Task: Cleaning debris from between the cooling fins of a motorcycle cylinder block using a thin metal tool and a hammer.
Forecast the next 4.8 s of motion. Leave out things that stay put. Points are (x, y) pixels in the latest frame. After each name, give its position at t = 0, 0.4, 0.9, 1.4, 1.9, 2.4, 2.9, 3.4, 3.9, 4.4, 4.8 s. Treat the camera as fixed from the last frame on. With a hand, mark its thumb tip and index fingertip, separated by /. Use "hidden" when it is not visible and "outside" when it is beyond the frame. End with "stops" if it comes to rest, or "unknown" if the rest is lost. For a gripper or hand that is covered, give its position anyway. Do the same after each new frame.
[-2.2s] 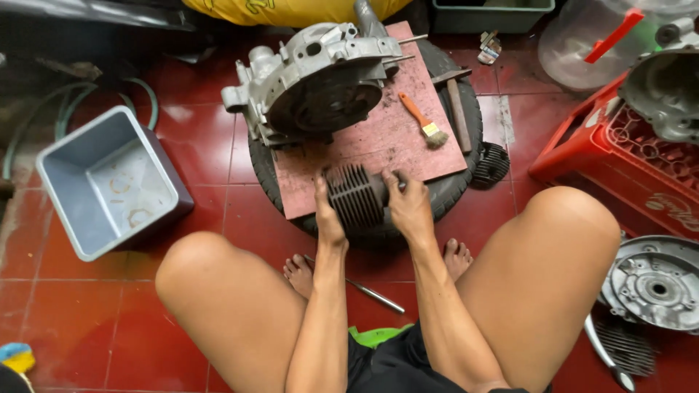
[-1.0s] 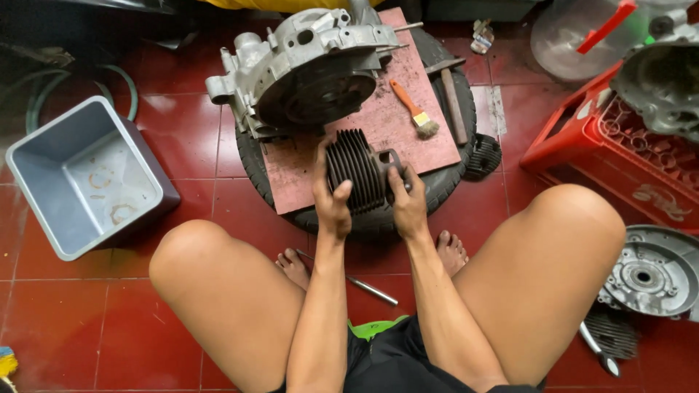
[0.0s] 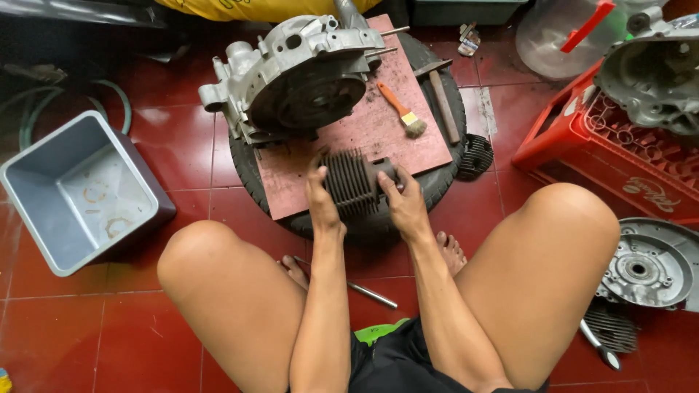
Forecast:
dark finned cylinder block: (353, 182) (350, 196) (363, 188) (364, 184) (366, 170) (366, 169) (366, 165) (366, 166) (366, 167) (366, 167) (370, 172)
thin red-handled screwdriver: (398, 184) hidden hidden hidden (416, 171) (415, 175) (412, 217) (399, 219) (405, 188) (397, 191) (407, 179)
left hand: (326, 167)/(326, 147) (311, 162)/(304, 151) (345, 171)/(345, 145) (335, 147)/(339, 143) (356, 153)/(346, 129) (356, 153)/(348, 130) (354, 144)/(343, 125) (356, 146)/(346, 127) (356, 151)/(346, 131) (355, 155)/(348, 137) (362, 168)/(358, 151)
right hand: (375, 175)/(378, 177) (372, 178)/(375, 179) (391, 167)/(388, 165) (389, 178)/(393, 166) (402, 160)/(401, 159) (408, 161)/(403, 171) (408, 199)/(403, 228) (389, 201)/(392, 229) (408, 184)/(400, 198) (389, 178)/(387, 194) (391, 156)/(393, 178)

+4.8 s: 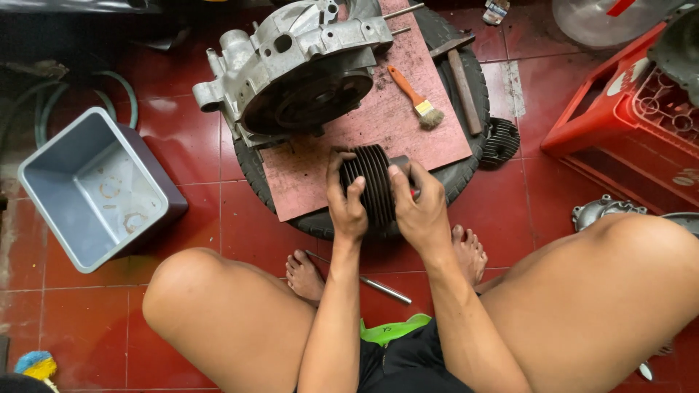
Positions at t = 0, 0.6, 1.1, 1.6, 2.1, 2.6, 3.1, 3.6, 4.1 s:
dark finned cylinder block: (371, 183) (397, 188) (392, 188) (388, 194) (399, 192) (392, 187) (369, 193) (352, 171) (368, 169)
thin red-handled screwdriver: (412, 193) (442, 199) (432, 209) (436, 210) (445, 215) (446, 209) (493, 193) (423, 185) (411, 194)
left hand: (364, 178)/(359, 158) (404, 190)/(382, 154) (400, 195)/(363, 160) (362, 172)/(350, 158) (373, 170)/(364, 165) (417, 192)/(380, 172) (363, 174)/(324, 171) (336, 153)/(305, 168) (352, 149)/(321, 152)
right hand: (393, 169)/(397, 191) (438, 182)/(430, 192) (428, 206)/(429, 208) (430, 202)/(438, 211) (444, 217)/(452, 221) (441, 208)/(444, 207) (485, 182)/(487, 178) (404, 185)/(413, 175) (401, 191)/(395, 186)

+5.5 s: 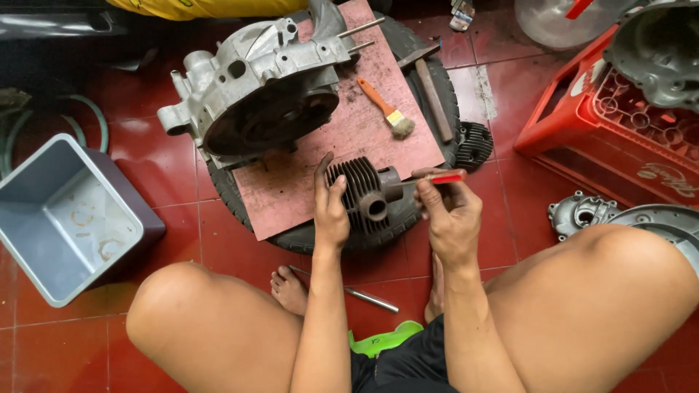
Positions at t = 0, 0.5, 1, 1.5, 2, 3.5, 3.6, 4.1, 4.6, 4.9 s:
thin red-handled screwdriver: (430, 180) (412, 206) (413, 223) (410, 231) (403, 209) (417, 213) (414, 213) (411, 218) (425, 216) (417, 217)
left hand: (344, 178)/(332, 154) (343, 181)/(333, 155) (343, 185)/(334, 159) (343, 191)/(337, 166) (341, 188)/(333, 167) (343, 187)/(336, 165) (343, 188)/(335, 166) (346, 194)/(338, 173) (353, 191)/(346, 171) (353, 196)/(345, 173)
right hand: (420, 179)/(420, 181) (401, 205)/(398, 202) (403, 224)/(392, 220) (412, 224)/(383, 229) (423, 205)/(397, 210) (414, 217)/(412, 213) (411, 216)/(408, 210) (403, 218)/(401, 219) (419, 221)/(420, 215) (416, 221)/(417, 218)

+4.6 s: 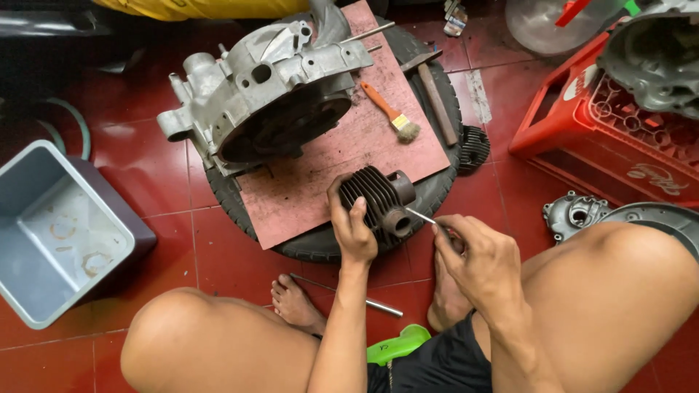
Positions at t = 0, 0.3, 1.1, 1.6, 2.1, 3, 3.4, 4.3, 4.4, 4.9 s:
dark finned cylinder block: (376, 201) (376, 203) (373, 206) (370, 207) (371, 205) (360, 174) (357, 176) (350, 173) (352, 170) (356, 172)
thin red-handled screwdriver: (438, 226) (429, 227) (415, 231) (426, 230) (443, 234) (394, 237) (356, 226) (348, 223) (352, 219) (364, 239)
left hand: (361, 200)/(353, 178) (361, 204)/(352, 180) (356, 200)/(347, 175) (355, 200)/(345, 176) (357, 200)/(345, 173) (328, 163)/(321, 141) (327, 168)/(319, 144) (326, 156)/(313, 133) (328, 156)/(315, 133) (325, 147)/(316, 132)
right hand: (432, 231)/(434, 225) (429, 231)/(430, 228) (416, 234)/(413, 239) (425, 235)/(420, 226) (446, 243)/(437, 237) (389, 244)/(388, 223) (349, 224)/(348, 211) (340, 227)/(345, 220) (340, 217)/(345, 210) (358, 246)/(363, 236)

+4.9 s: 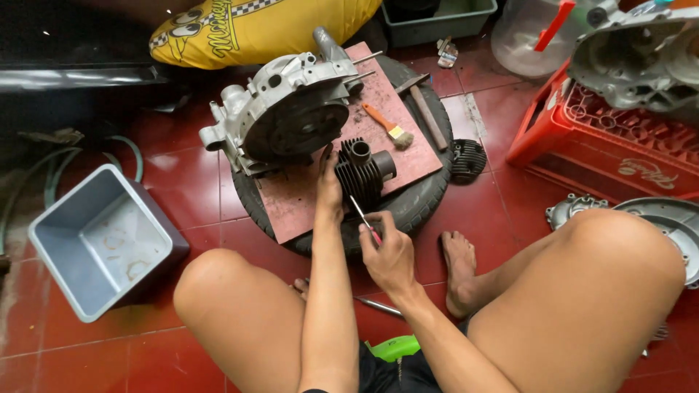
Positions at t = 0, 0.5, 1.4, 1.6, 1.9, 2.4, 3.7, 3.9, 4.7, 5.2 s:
thin red-handled screwdriver: (367, 224) (368, 193) (360, 223) (368, 240) (369, 205) (377, 230) (378, 204) (368, 186) (371, 214) (373, 224)
left hand: (334, 152)/(328, 144) (330, 153)/(335, 157) (337, 154)/(333, 146) (329, 147)/(327, 146) (332, 149)/(330, 147) (333, 162)/(334, 148) (357, 144)/(337, 147) (357, 144)/(350, 158) (347, 149)/(332, 157) (339, 150)/(330, 153)
right hand: (362, 230)/(366, 222) (364, 199)/(365, 189) (355, 226)/(356, 215) (365, 246)/(370, 234) (364, 208)/(364, 198) (375, 234)/(378, 225) (375, 208)/(376, 200) (364, 188)/(365, 178) (367, 213)/(367, 206) (373, 229)/(374, 222)

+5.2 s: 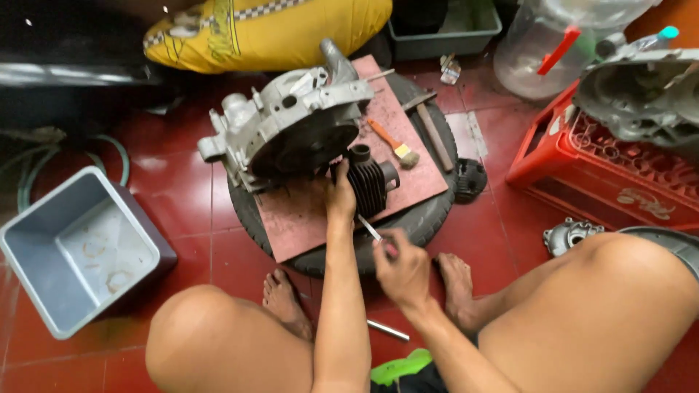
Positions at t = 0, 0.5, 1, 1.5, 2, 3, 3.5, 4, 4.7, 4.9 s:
thin red-handled screwdriver: (379, 238) (387, 202) (372, 223) (388, 217) (376, 208) (381, 224) (378, 223) (379, 217) (431, 181) (415, 203)
right hand: (379, 243)/(380, 236) (381, 207)/(384, 199) (368, 219)/(370, 211) (386, 222)/(387, 219) (371, 212)/(374, 201) (385, 230)/(378, 230) (371, 216)/(364, 226) (370, 209)/(368, 229) (423, 177)/(419, 202) (414, 201)/(408, 209)

